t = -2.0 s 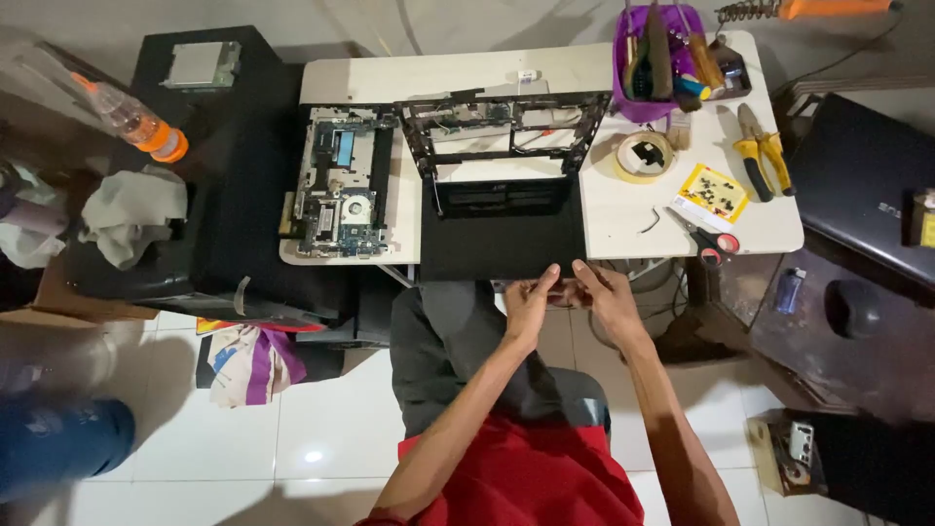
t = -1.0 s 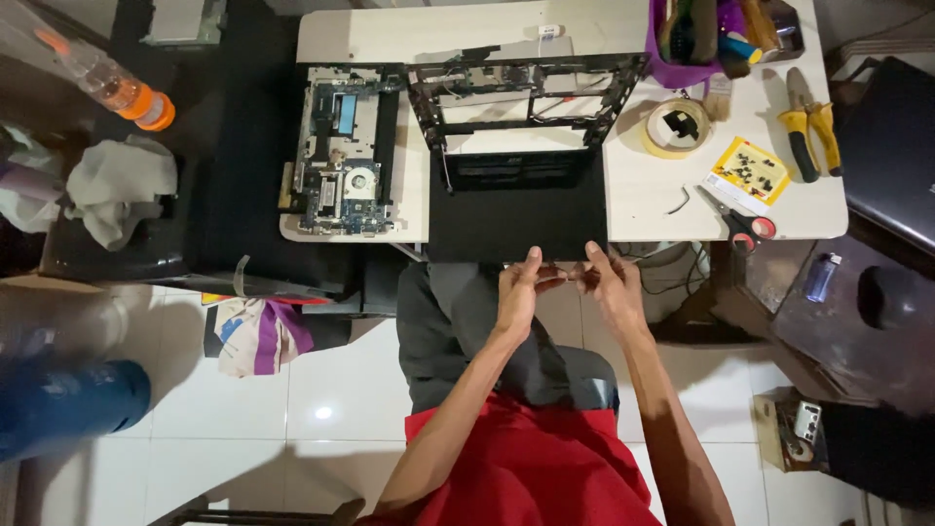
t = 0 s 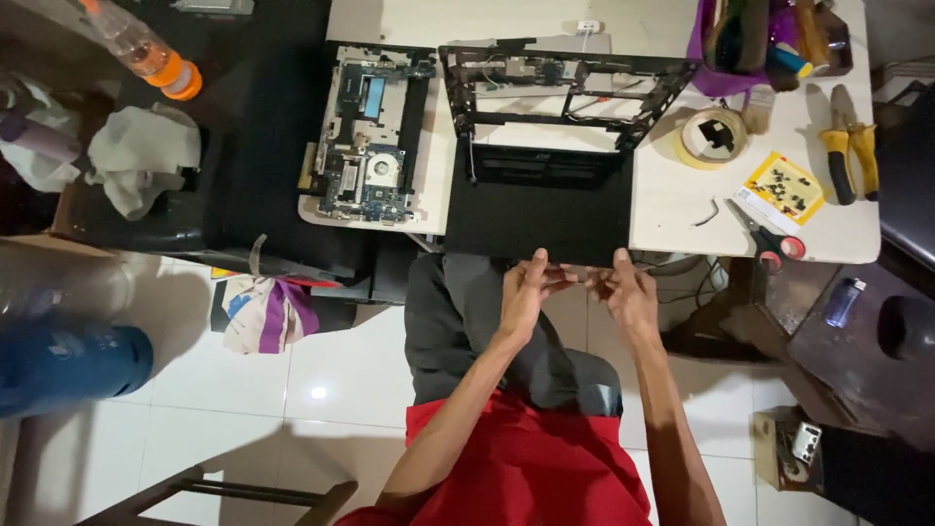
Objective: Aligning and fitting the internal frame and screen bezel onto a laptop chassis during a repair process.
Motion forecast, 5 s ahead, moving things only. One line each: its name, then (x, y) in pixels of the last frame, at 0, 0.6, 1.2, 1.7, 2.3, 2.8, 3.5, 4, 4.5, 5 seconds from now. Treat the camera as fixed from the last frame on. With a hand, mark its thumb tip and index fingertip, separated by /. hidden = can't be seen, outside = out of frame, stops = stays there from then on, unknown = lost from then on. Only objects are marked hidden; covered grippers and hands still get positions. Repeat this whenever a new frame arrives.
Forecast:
black laptop screen with hinged chassis frame: (545, 152) (550, 153) (556, 155) (562, 153) (566, 156) stops
left hand: (546, 250)/(559, 274) (558, 264)/(558, 279) (599, 257)/(591, 257) (559, 266)/(556, 260) (560, 275)/(554, 275) (561, 274)/(555, 276) (552, 280)/(551, 276) (556, 278)/(553, 280) (559, 287)/(553, 314) (614, 215)/(616, 210)
right hand: (619, 248)/(592, 272) (603, 266)/(587, 289) (601, 248)/(608, 281) (593, 244)/(593, 278) (587, 254)/(587, 282) (584, 254)/(579, 274) (599, 251)/(591, 265) (603, 242)/(596, 264) (620, 253)/(623, 271) (633, 223)/(646, 217)

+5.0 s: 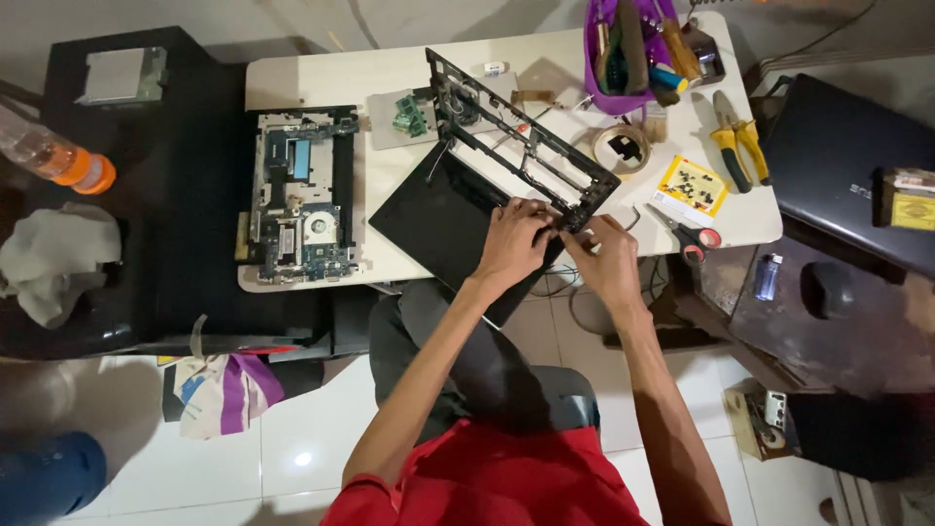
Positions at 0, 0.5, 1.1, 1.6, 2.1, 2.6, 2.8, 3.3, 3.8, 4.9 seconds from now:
left hand: (548, 233)/(549, 228) (549, 227)/(556, 224) (552, 233)/(556, 221) (556, 247)/(547, 218) (538, 275)/(547, 262) (539, 275)/(555, 252) (539, 274)/(555, 246) (515, 275)/(542, 244) (501, 265)/(525, 234) (497, 257)/(505, 246)
right hand: (567, 237)/(577, 230) (570, 235)/(575, 232) (572, 237)/(577, 233) (572, 257)/(568, 241) (563, 265)/(564, 255) (575, 265)/(569, 259) (565, 256)/(555, 253) (556, 242)/(574, 231) (553, 223)/(553, 222) (550, 228)/(555, 202)

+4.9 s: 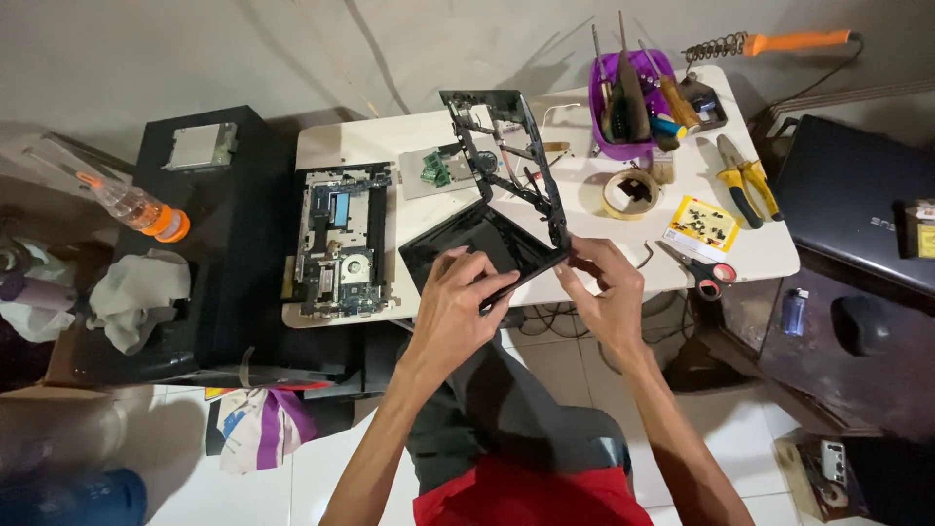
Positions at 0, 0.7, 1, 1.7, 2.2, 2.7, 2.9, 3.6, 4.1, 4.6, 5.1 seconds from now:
black laptop screen with hinged chassis frame: (508, 213) (515, 223) (519, 236) (527, 248) (516, 273) (517, 280) (519, 281) (517, 288) (511, 287) (511, 250) (528, 224)
left hand: (511, 289)/(518, 279) (531, 308)/(540, 293) (542, 323)/(553, 310) (516, 336)/(484, 298) (454, 349)/(463, 368) (450, 354)/(457, 372) (447, 348)/(458, 364) (448, 346)/(452, 350) (447, 333)/(440, 331) (452, 293)/(458, 293) (480, 263)/(481, 273)
right hand: (560, 263)/(564, 239) (574, 270)/(568, 270) (572, 290)/(573, 302) (582, 302)/(578, 323) (577, 338)/(551, 366) (561, 332)/(553, 318) (585, 361)/(547, 322) (548, 337)/(548, 329) (546, 322)/(532, 332) (564, 286)/(571, 261) (589, 266)/(567, 255)

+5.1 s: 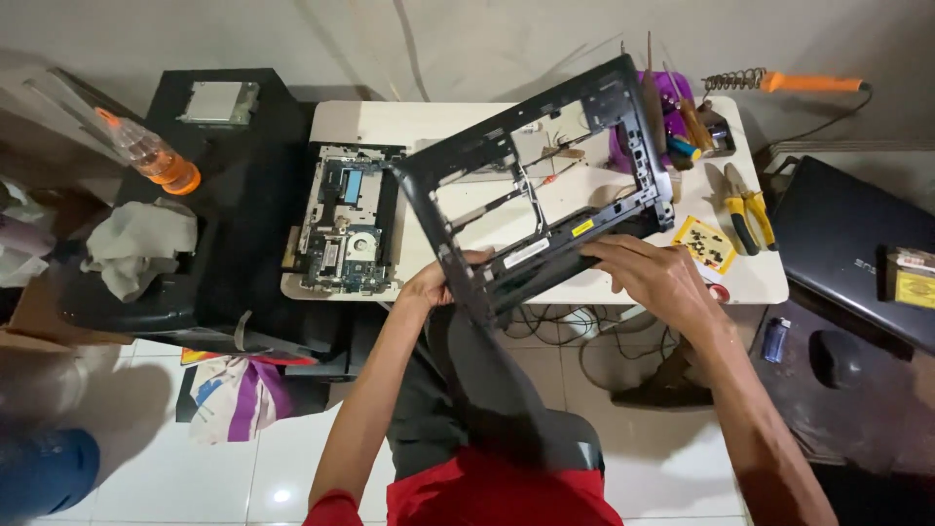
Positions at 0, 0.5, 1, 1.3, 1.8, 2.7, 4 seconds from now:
black laptop screen with hinged chassis frame: (544, 219) (562, 188) (552, 204) stops
left hand: (487, 253)/(486, 264) (450, 237)/(475, 242) (488, 273)/(420, 248) (489, 270)/(479, 251) (498, 270)/(487, 249) (507, 263)/(498, 246) (504, 263)/(495, 247)
right hand: (604, 263)/(584, 250) (587, 250)/(569, 234) (574, 262)/(560, 250) (577, 267)/(561, 252) (523, 262)/(512, 251) (542, 257)/(531, 245) (597, 259)/(588, 248)

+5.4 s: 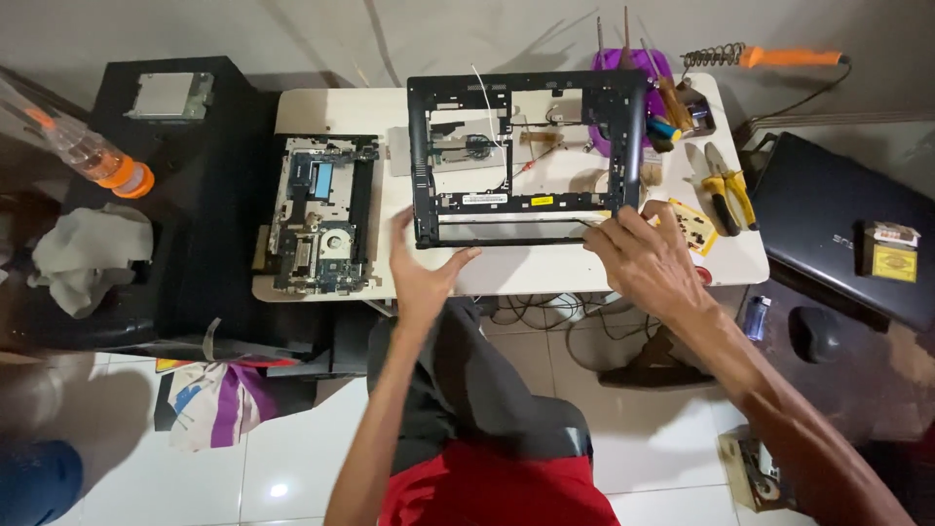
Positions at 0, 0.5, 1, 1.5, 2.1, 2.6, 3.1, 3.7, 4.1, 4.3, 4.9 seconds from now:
black laptop screen with hinged chassis frame: (526, 181) (523, 183) (520, 186) (506, 183) (505, 185) (505, 184) (500, 182) (495, 184) (496, 184) (492, 182) (489, 191)
left hand: (476, 252)/(420, 211) (571, 244)/(575, 237) (567, 244)/(572, 240) (559, 236)/(563, 237) (564, 242)/(565, 241) (573, 244)/(581, 245) (575, 250)/(577, 250) (573, 247)/(572, 252) (575, 242)/(578, 244) (577, 241)/(575, 242) (580, 250)/(572, 249)
right hand: (597, 241)/(599, 245) (592, 236)/(595, 245) (592, 228)/(602, 243) (602, 234)/(585, 231) (598, 244)/(603, 236) (595, 256)/(609, 243) (588, 259)/(603, 251) (584, 261)/(602, 249) (591, 250)/(604, 243) stops

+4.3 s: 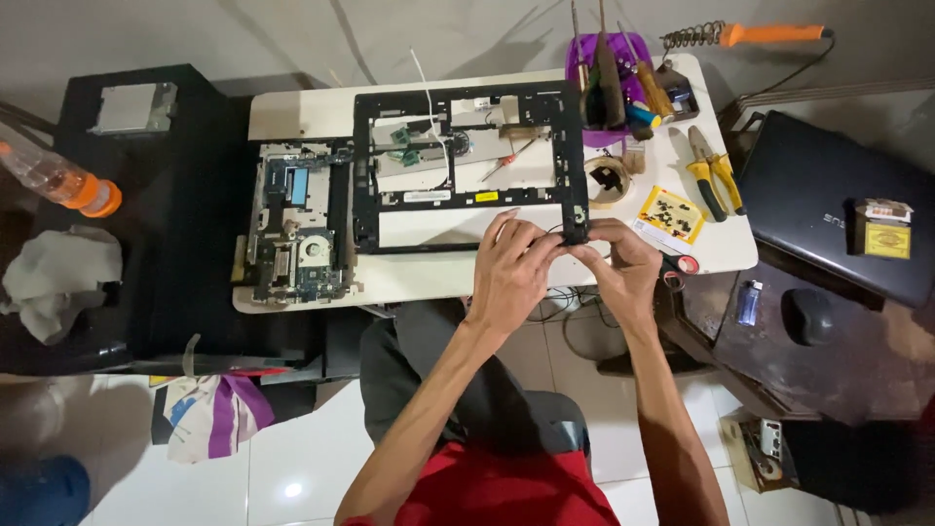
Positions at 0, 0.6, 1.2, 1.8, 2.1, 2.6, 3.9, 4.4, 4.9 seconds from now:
black laptop screen with hinged chassis frame: (469, 184) (467, 193) (481, 195) (481, 201) (482, 200) (476, 198) (419, 223) (405, 227) (412, 215)
left hand: (559, 241)/(557, 242) (562, 250)/(555, 249) (477, 303)/(487, 296) (373, 284)/(370, 273) (374, 280)/(369, 281) (369, 274)/(367, 266) (462, 290)/(455, 280) (450, 294)/(445, 296) (457, 283)/(449, 294)
right hand: (574, 247)/(585, 237) (577, 254)/(587, 243) (584, 255)/(592, 249) (583, 256)/(597, 252) (583, 257)/(589, 253) (575, 258)/(581, 255) (475, 303)/(478, 296) (469, 297)/(470, 284) (462, 296)/(471, 287)

